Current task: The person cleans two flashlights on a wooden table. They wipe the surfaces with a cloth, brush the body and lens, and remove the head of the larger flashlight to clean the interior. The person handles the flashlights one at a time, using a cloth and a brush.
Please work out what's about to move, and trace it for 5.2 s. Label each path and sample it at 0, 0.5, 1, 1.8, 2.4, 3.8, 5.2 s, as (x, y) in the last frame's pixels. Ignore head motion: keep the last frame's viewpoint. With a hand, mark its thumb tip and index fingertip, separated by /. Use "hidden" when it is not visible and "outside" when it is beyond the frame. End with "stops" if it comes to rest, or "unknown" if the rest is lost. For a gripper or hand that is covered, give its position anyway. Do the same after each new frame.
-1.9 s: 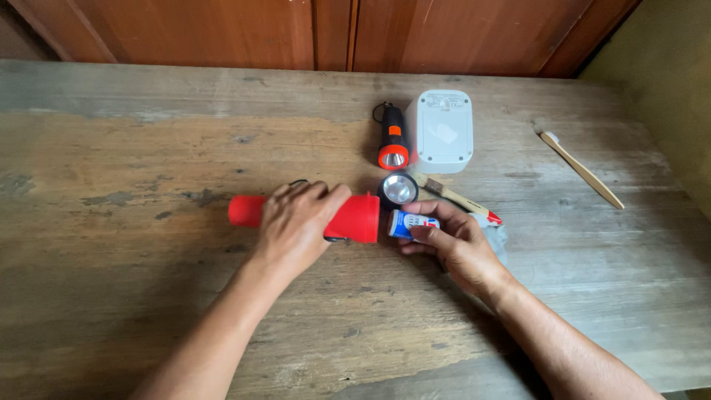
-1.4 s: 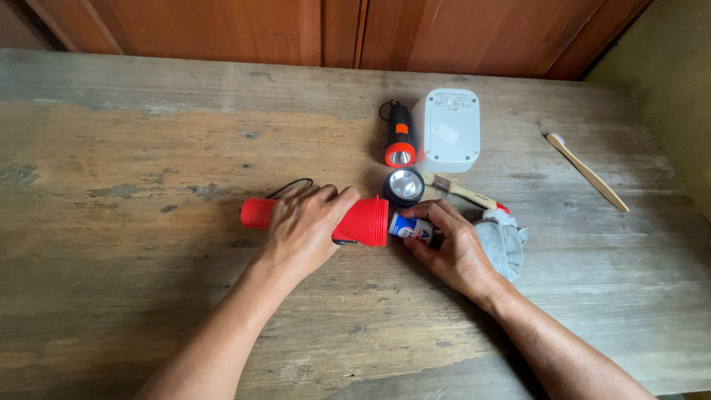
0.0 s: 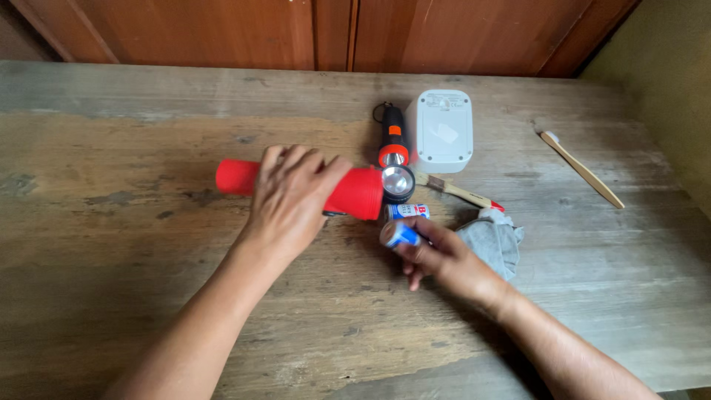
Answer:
large red flashlight body: (304, 186) (327, 205) (365, 224) (342, 191) (332, 188) (333, 190) (295, 175)
blue and white battery: (401, 234) (396, 242) (394, 235) (390, 219) stops
wooden paintbrush with red tip: (458, 192) (458, 192) (458, 192) (461, 189) (454, 177) (382, 221) (402, 217)
black flashlight head with lens: (397, 183) (397, 183) (397, 183) (397, 183) (374, 173) stops
left hand: (310, 189)/(343, 159) (342, 217)/(353, 177) (375, 235)/(396, 191) (323, 179)/(353, 187) (310, 174)/(344, 184) (322, 179)/(348, 192) (296, 171)/(310, 175)
right hand: (399, 244)/(387, 232) (398, 258)/(392, 229) (391, 272)/(403, 205) (451, 196)/(455, 180) (473, 196)/(466, 179) (386, 235)/(373, 210) (416, 229)/(410, 218)

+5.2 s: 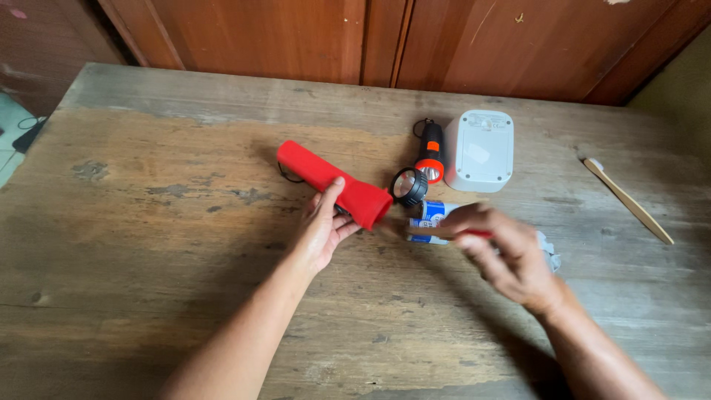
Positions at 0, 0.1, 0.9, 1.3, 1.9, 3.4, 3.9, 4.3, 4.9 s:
large red flashlight body: (334, 183) (332, 183) (334, 189) (360, 199) (354, 198) (373, 200) (357, 195) (354, 192) (375, 201)
wooden paintbrush with red tip: (439, 231) (450, 219) (447, 209) (407, 232) (424, 239) (408, 237) (447, 226) (467, 239) (409, 240)
left hand: (336, 180)/(348, 185) (333, 178)/(346, 183) (339, 178)/(352, 178) (351, 188)/(373, 194) (347, 187)/(369, 194) (365, 196)/(373, 191) (349, 186)/(356, 183) (339, 187)/(346, 182) (363, 197)/(370, 193)
right hand: (454, 243)/(448, 232) (472, 229)/(467, 220) (477, 219)/(475, 205) (419, 257)/(417, 238) (441, 263)/(440, 244) (412, 262)/(413, 243) (469, 236)/(468, 223) (505, 233)/(499, 227) (411, 268)/(409, 246)

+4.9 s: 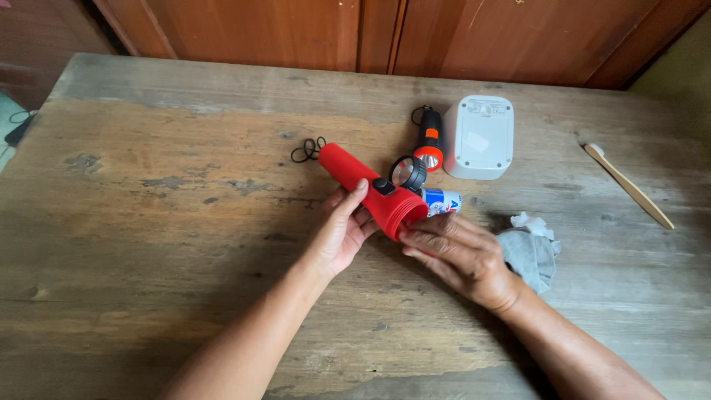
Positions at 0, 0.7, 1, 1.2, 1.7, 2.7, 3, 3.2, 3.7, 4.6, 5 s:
large red flashlight body: (371, 189) (354, 183) (356, 184) (356, 184) (371, 192) (359, 184) (351, 180) (349, 176) (341, 172) (340, 180) (332, 186)
wooden paintbrush with red tip: (405, 228) (451, 217) (442, 228) (450, 224) (402, 227) (437, 225) (449, 225) (438, 234) (441, 226) (473, 213) (461, 222)
left hand: (359, 185)/(366, 182) (342, 176)/(350, 173) (342, 177)/(350, 172) (342, 175)/(353, 169) (354, 182)/(369, 178) (349, 182)/(356, 165) (346, 180)/(336, 156) (346, 180)/(331, 155) (343, 178)/(329, 152) (347, 178)/(345, 168) (347, 174)/(339, 159)
right hand: (407, 256)/(406, 234) (476, 229)/(469, 219) (464, 235)/(457, 227) (472, 237)/(468, 226) (405, 255)/(404, 231) (472, 227)/(464, 225) (478, 227)/(472, 220) (471, 236)/(459, 228) (454, 231)/(451, 221) (502, 201)/(497, 196) (492, 206)/(486, 204)

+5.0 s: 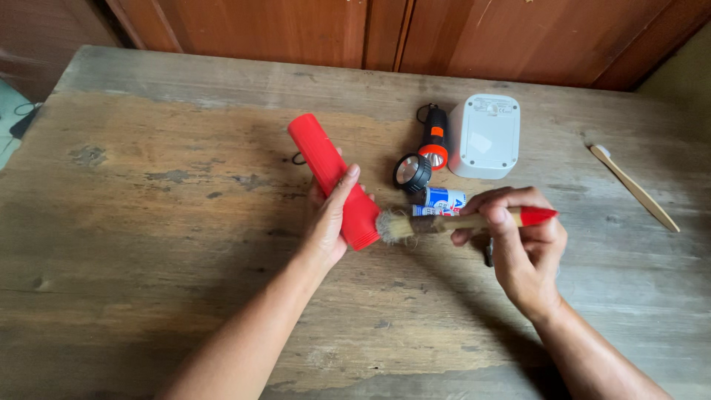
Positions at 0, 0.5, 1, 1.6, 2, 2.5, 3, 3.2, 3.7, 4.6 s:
large red flashlight body: (336, 182) (345, 178) (347, 178) (352, 181) (355, 182) (357, 186) (361, 188) (365, 191) stops
wooden paintbrush with red tip: (467, 221) (474, 216) (464, 228) (474, 221) (462, 232) (471, 217) (467, 233) (474, 224) (464, 228) (470, 237)
left hand: (352, 171)/(342, 155) (352, 175)/(342, 170) (335, 169)/(354, 168) (347, 174)/(362, 168) (345, 175)/(362, 174) (353, 174)/(364, 173) (351, 175)/(372, 182) (360, 179)/(372, 182) (376, 189)/(362, 166) (372, 179)/(360, 155)
right hand: (499, 205)/(493, 203) (496, 211)/(494, 205) (494, 214)/(489, 211) (508, 205)/(502, 203) (497, 212)/(491, 210) (499, 208)/(492, 206) (499, 213)/(492, 214) (493, 211)/(486, 210) (484, 227)/(481, 220) (475, 240)/(479, 234)

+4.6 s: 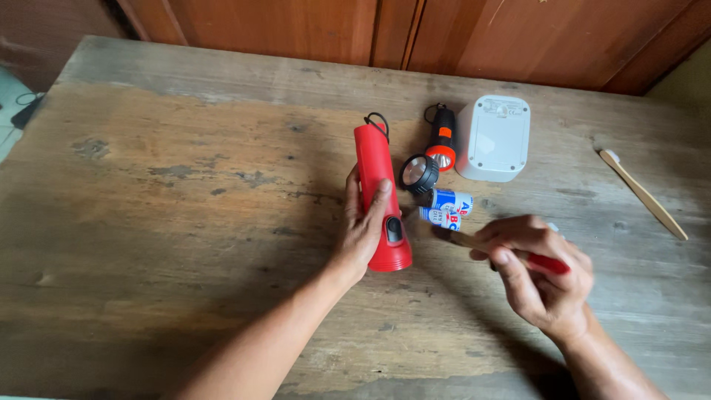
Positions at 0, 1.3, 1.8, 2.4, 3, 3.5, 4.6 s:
large red flashlight body: (381, 198) (389, 201) (388, 199) (395, 201) (407, 220) (426, 234) (420, 231)
wooden paintbrush with red tip: (487, 247) (491, 247) (493, 239) (504, 223) (511, 217) (536, 201) (533, 201)
left hand: (385, 183)/(373, 158) (392, 190)/(372, 155) (391, 188)/(371, 156) (398, 191)/(381, 155) (411, 200)/(415, 173) (448, 265)/(430, 181) (441, 263)/(421, 176)
right hand: (491, 250)/(495, 244) (516, 242)/(509, 235) (508, 236)/(509, 233) (529, 224)/(526, 219) (547, 215)/(540, 209) (559, 214)/(557, 204) (559, 206)/(550, 201)

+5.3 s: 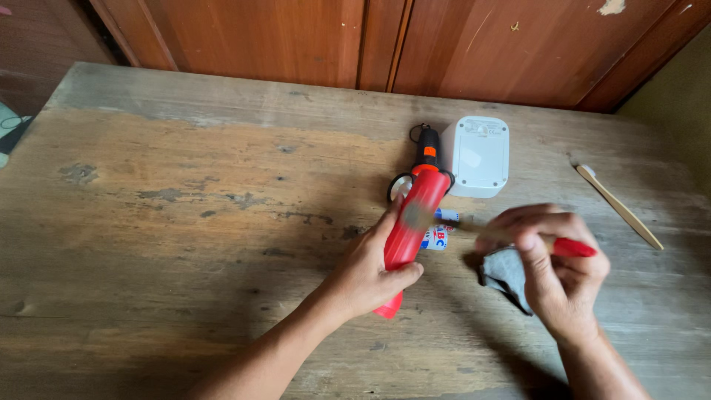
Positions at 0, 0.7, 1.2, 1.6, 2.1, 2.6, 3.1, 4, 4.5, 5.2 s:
large red flashlight body: (409, 240) (408, 236) (407, 237) (408, 239) (404, 238) (403, 239) (405, 251) (395, 250) (388, 250) (368, 219)
wooden paintbrush with red tip: (498, 233) (483, 253) (505, 226) (506, 225) (496, 235) (480, 253) (519, 216) (541, 210) (541, 215) (498, 247)
left hand: (420, 270)/(396, 191) (419, 269)/(396, 188) (418, 271)/(397, 190) (421, 274)/(398, 189) (407, 227)/(396, 191) (392, 211)/(413, 204) (398, 219)/(412, 239) (396, 226)/(415, 231) (405, 264)/(411, 210) (351, 191)/(372, 201)
right hand: (518, 237)/(514, 230) (507, 248)/(503, 243) (523, 235)/(521, 226) (530, 231)/(527, 221) (523, 235)/(516, 230) (508, 247)/(500, 244) (545, 219)/(537, 218) (573, 209)/(567, 205) (593, 204)/(581, 210) (533, 249)/(526, 241)

